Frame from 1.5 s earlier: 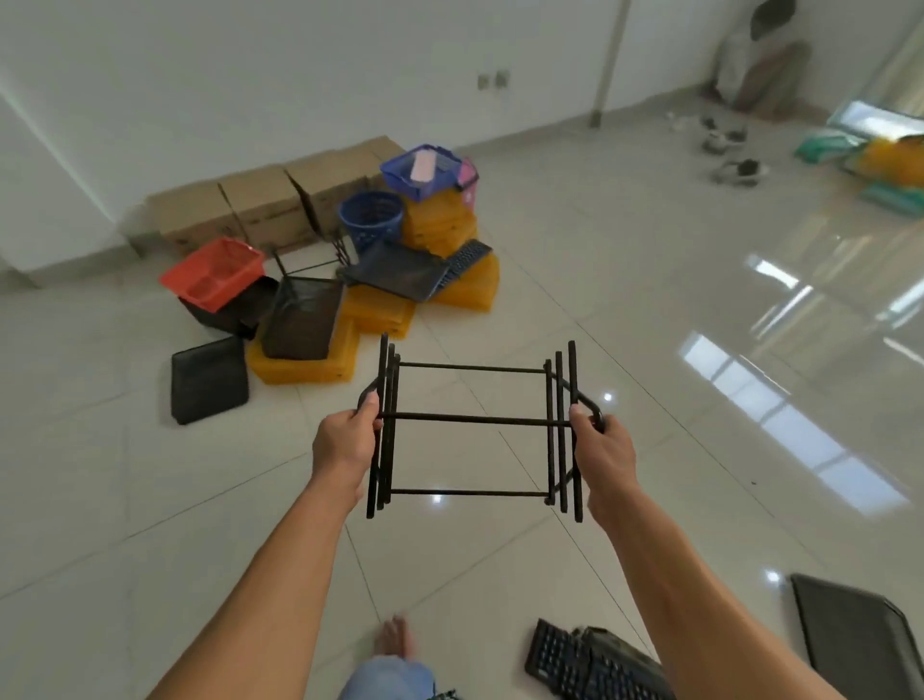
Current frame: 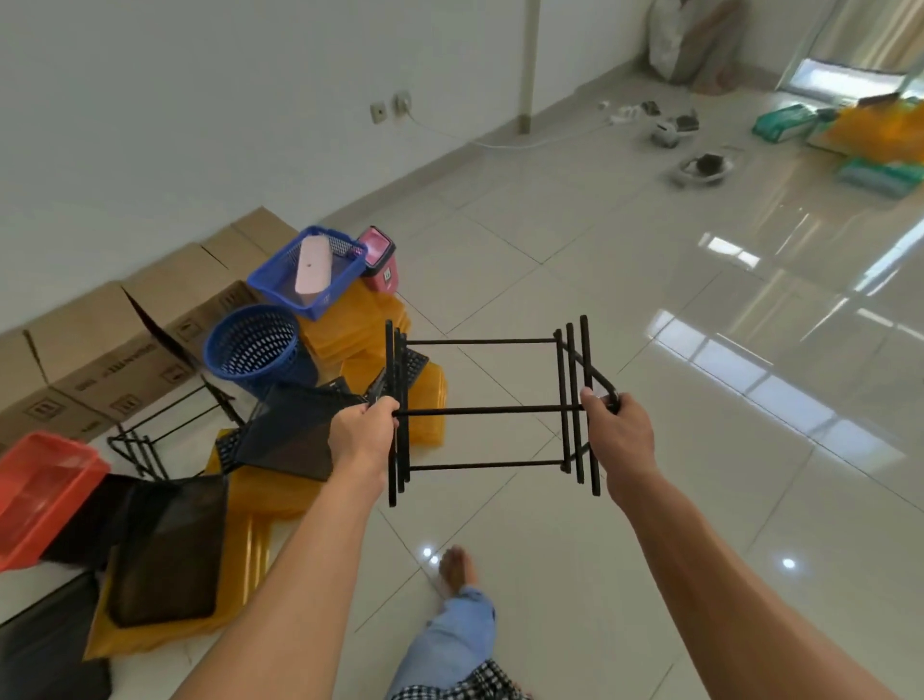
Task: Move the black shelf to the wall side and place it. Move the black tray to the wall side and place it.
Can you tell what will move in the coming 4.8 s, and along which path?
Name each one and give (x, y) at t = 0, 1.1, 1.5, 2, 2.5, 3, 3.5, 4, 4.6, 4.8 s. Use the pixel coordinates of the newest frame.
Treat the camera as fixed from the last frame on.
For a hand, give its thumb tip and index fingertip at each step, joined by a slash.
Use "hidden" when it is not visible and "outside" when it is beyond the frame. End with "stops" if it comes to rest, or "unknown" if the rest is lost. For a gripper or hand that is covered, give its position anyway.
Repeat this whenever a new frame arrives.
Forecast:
black wire shelf frame: (488, 408) (482, 210) (448, 211) (444, 217) (455, 261) (446, 307) stops
left hand: (393, 403)/(398, 412) (431, 202)/(436, 206) (409, 208)/(415, 211) (422, 211)/(425, 212) (449, 258)/(457, 268) (440, 303)/(451, 313) (441, 298)/(450, 310) (455, 260)/(443, 283) (503, 227)/(505, 256) (564, 244)/(583, 276)
right hand: (589, 388)/(595, 411) (532, 156)/(539, 167) (480, 154)/(487, 162) (455, 163)/(460, 167) (447, 213)/(452, 212) (436, 272)/(442, 264) (431, 279)/(436, 274) (453, 243)/(442, 236) (483, 215)/(443, 224) (520, 231)/(468, 247)

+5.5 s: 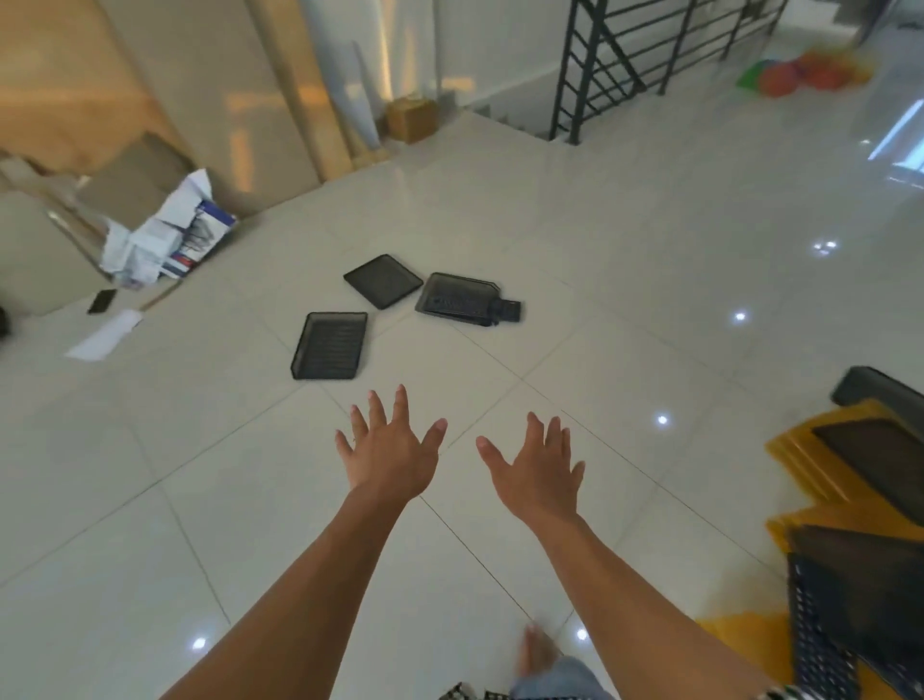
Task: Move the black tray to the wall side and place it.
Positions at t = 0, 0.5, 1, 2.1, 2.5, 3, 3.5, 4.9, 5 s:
black mesh tray: (329, 345) (329, 345) (329, 345) (329, 345) (329, 345) (332, 347) (330, 342) (391, 192) (409, 196)
left hand: (438, 417)/(394, 382) (357, 320)/(317, 306) (248, 276)/(211, 272) (274, 277)/(258, 265) (299, 340)/(282, 332) (301, 352)/(292, 360) (291, 342)/(291, 352) (335, 170)/(342, 169) (357, 168)/(365, 170)
right hand: (482, 435)/(535, 412) (403, 322)/(440, 306) (305, 263)/(338, 248) (307, 277)/(333, 274) (339, 329)/(361, 334) (345, 341)/(363, 350) (352, 336)/(359, 339) (400, 221)/(407, 220) (416, 226)/(423, 226)

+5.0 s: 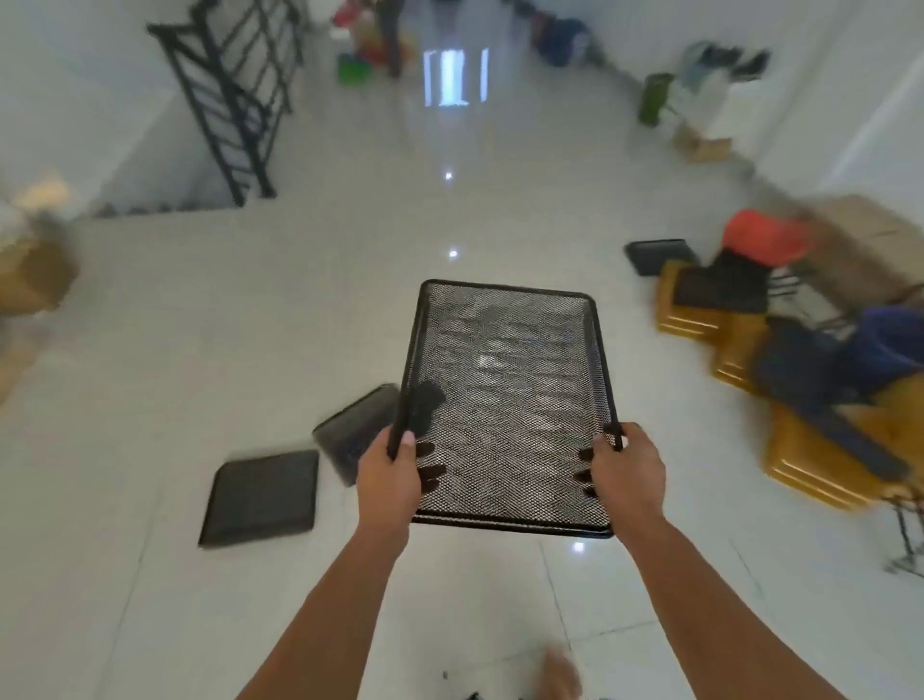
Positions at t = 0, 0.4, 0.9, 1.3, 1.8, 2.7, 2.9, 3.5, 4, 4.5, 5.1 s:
black mesh tray: (508, 406) (754, 393) outside outside outside outside outside outside outside (919, 286) (915, 307)
left hand: (406, 436)/(417, 427) (661, 360)/(672, 373) (879, 344)/(886, 367) (915, 312)/(907, 336) outside outside (921, 217)/(922, 228) (899, 213)/(882, 229) (892, 235)/(882, 248) (870, 268)/(865, 277) (867, 307)/(856, 308)
right hand: (601, 435)/(601, 428) (841, 454)/(842, 456) outside outside outside outside outside outside outside outside (912, 341)/outside

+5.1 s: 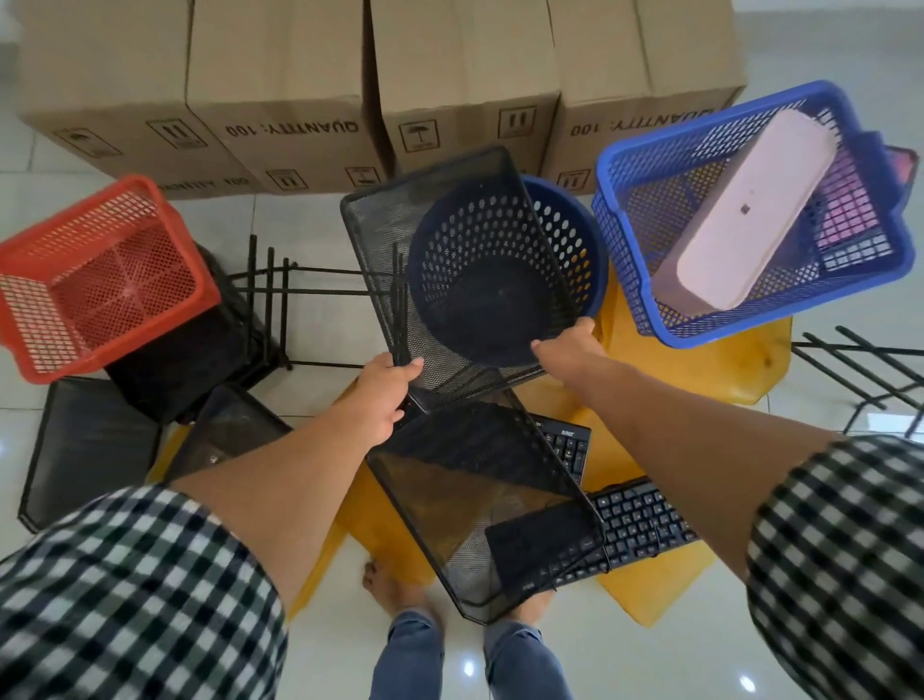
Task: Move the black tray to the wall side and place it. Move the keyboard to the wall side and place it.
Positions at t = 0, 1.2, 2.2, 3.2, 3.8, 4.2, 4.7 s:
left hand: (420, 362)/(406, 356) (525, 630)/(478, 434) unknown
right hand: (540, 344)/(583, 327) outside unknown

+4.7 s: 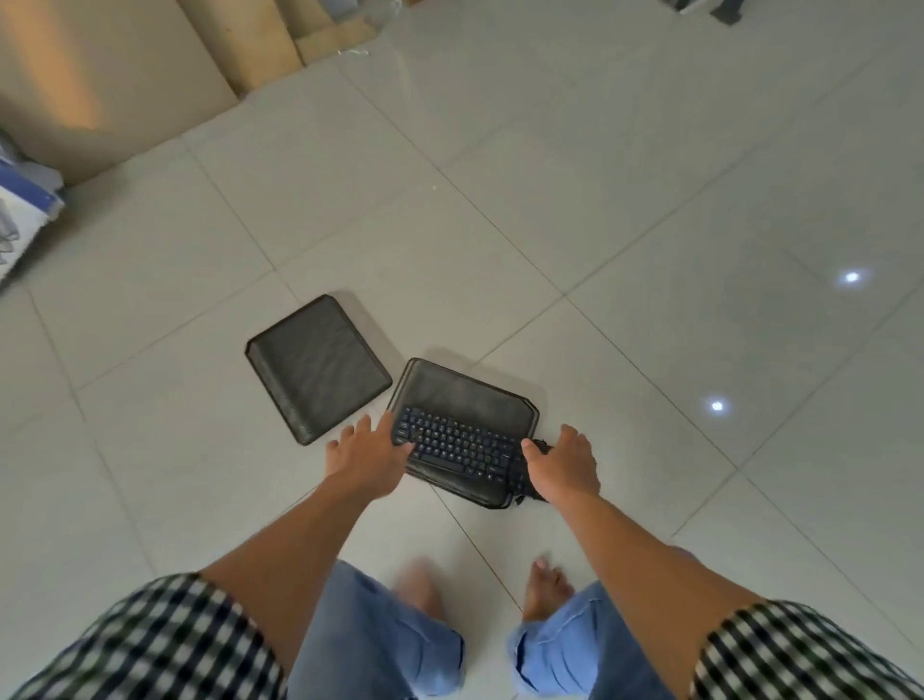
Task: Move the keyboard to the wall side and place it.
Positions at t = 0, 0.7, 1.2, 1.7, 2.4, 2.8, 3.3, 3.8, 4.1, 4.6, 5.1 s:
black keyboard: (474, 450) (484, 454) (484, 454) (480, 454) (501, 417) (552, 388) outside hidden hidden hidden hidden
left hand: (409, 439)/(387, 412) (426, 439)/(412, 437) (431, 431)/(412, 429) (427, 424)/(413, 430) (415, 360)/(408, 383) (425, 300)/(424, 323) (739, 303)/(694, 311) unknown
right hand: (527, 439)/(565, 427) (535, 471)/(571, 479) (543, 464)/(569, 478) (544, 461)/(568, 478) (582, 438)/(595, 469) (692, 419)/(669, 457) outside unknown

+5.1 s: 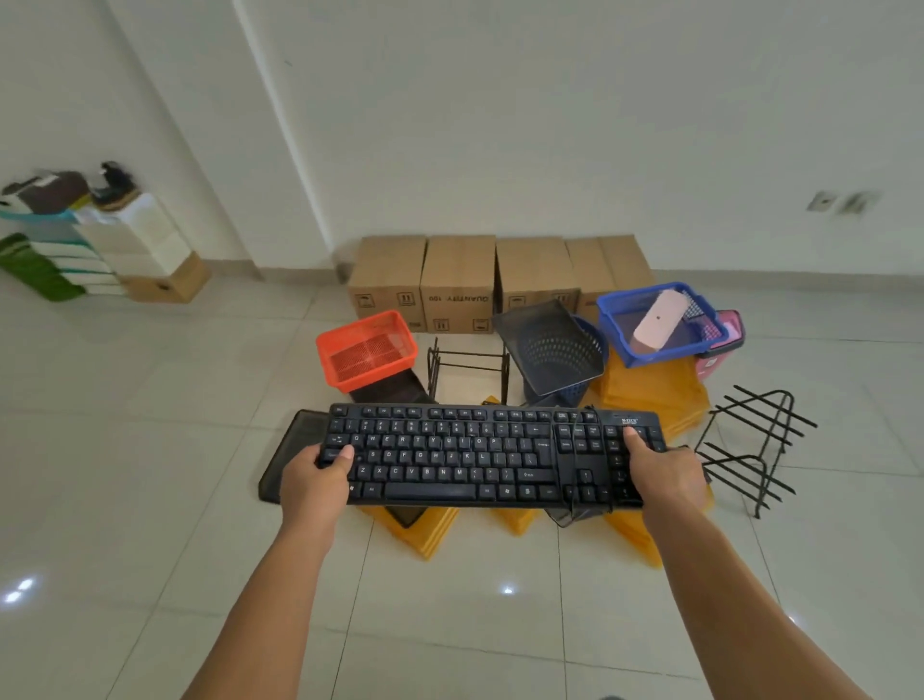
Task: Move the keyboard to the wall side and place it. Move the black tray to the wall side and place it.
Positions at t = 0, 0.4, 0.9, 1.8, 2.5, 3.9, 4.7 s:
black keyboard: (491, 456) (509, 392) (548, 312) (514, 313) (530, 340) (550, 300) hidden
left hand: (345, 446)/(346, 448) (386, 380)/(385, 383) (448, 310)/(446, 311) (447, 319)/(445, 321) (482, 358)/(478, 357) (552, 353)/(539, 327) (899, 635)/outside
right hand: (629, 428)/(646, 459) (631, 381)/(637, 408) (635, 302)/(648, 325) (566, 314)/(603, 320) (567, 335)/(595, 332) (594, 347)/(637, 344) outside

